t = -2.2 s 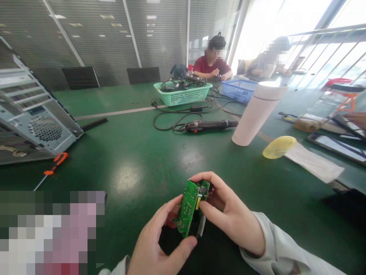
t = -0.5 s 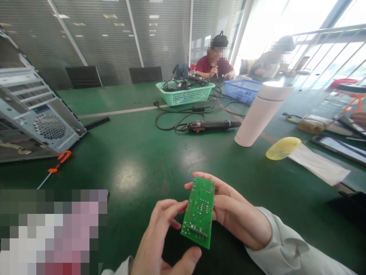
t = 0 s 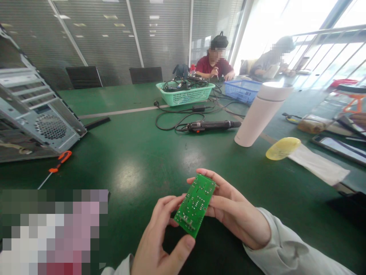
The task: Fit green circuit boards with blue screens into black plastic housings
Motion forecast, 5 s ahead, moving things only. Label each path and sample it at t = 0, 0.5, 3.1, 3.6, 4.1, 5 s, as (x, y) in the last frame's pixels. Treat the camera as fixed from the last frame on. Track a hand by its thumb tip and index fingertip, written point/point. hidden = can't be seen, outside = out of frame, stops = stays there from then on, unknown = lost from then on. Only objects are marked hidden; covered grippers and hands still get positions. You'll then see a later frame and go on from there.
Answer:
green circuit board with blue screen: (196, 205) (189, 200) hidden hidden (287, 193) (196, 193)
black plastic housing: (352, 209) (352, 209) (352, 209) (309, 202) (287, 198) (197, 199)
left hand: (190, 231)/(187, 198) (169, 216)/(172, 195) (176, 213)/(185, 206) (176, 214)/(185, 207) (177, 213)/(184, 203) (176, 219)/(169, 188)
right hand: (205, 196)/(197, 173) (200, 206)/(195, 174) unknown

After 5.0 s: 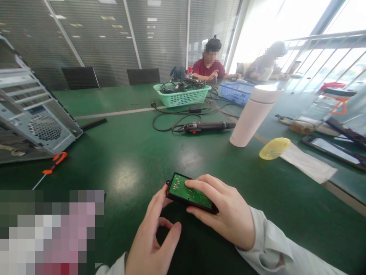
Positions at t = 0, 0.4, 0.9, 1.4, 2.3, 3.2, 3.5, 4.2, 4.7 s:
green circuit board with blue screen: (190, 192) (193, 189) (197, 199) (188, 206) (194, 202) (197, 206) (196, 207) (186, 225) (164, 206)
black plastic housing: (192, 199) (194, 198) (200, 202) (193, 206) (195, 204) (203, 206) (207, 208) (209, 215) (203, 209)
left hand: (172, 219)/(165, 188) (173, 221)/(169, 189) (173, 223)/(173, 189) (173, 220)/(170, 186) (176, 219)/(177, 199) (178, 217)/(179, 209) (176, 216)/(177, 210) (180, 230)/(181, 213) (155, 198)/(172, 197)
right hand: (189, 202)/(185, 185) (191, 205)/(188, 185) (196, 179)/(201, 228) (197, 191)/(185, 201) (198, 216)/(195, 185) (204, 223)/(196, 191) (197, 213)/(196, 185) (195, 226)/(187, 190) (207, 192)/(197, 170)

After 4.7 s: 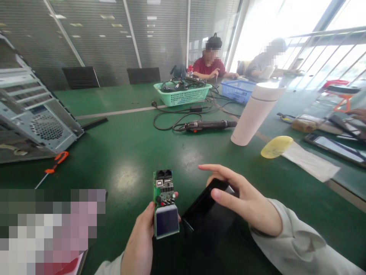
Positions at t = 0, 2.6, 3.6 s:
green circuit board with blue screen: (165, 204) (171, 196) (185, 219)
black plastic housing: (205, 206) (341, 200) (341, 200)
left hand: (156, 196)/(174, 196) (163, 201)/(170, 193) (181, 225)/(181, 208)

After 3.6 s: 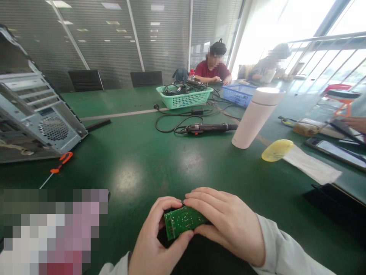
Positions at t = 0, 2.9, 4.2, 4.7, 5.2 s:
green circuit board with blue screen: (186, 220) hidden hidden (200, 189) (194, 206)
black plastic housing: (332, 203) (332, 203) hidden (198, 199) (202, 211)

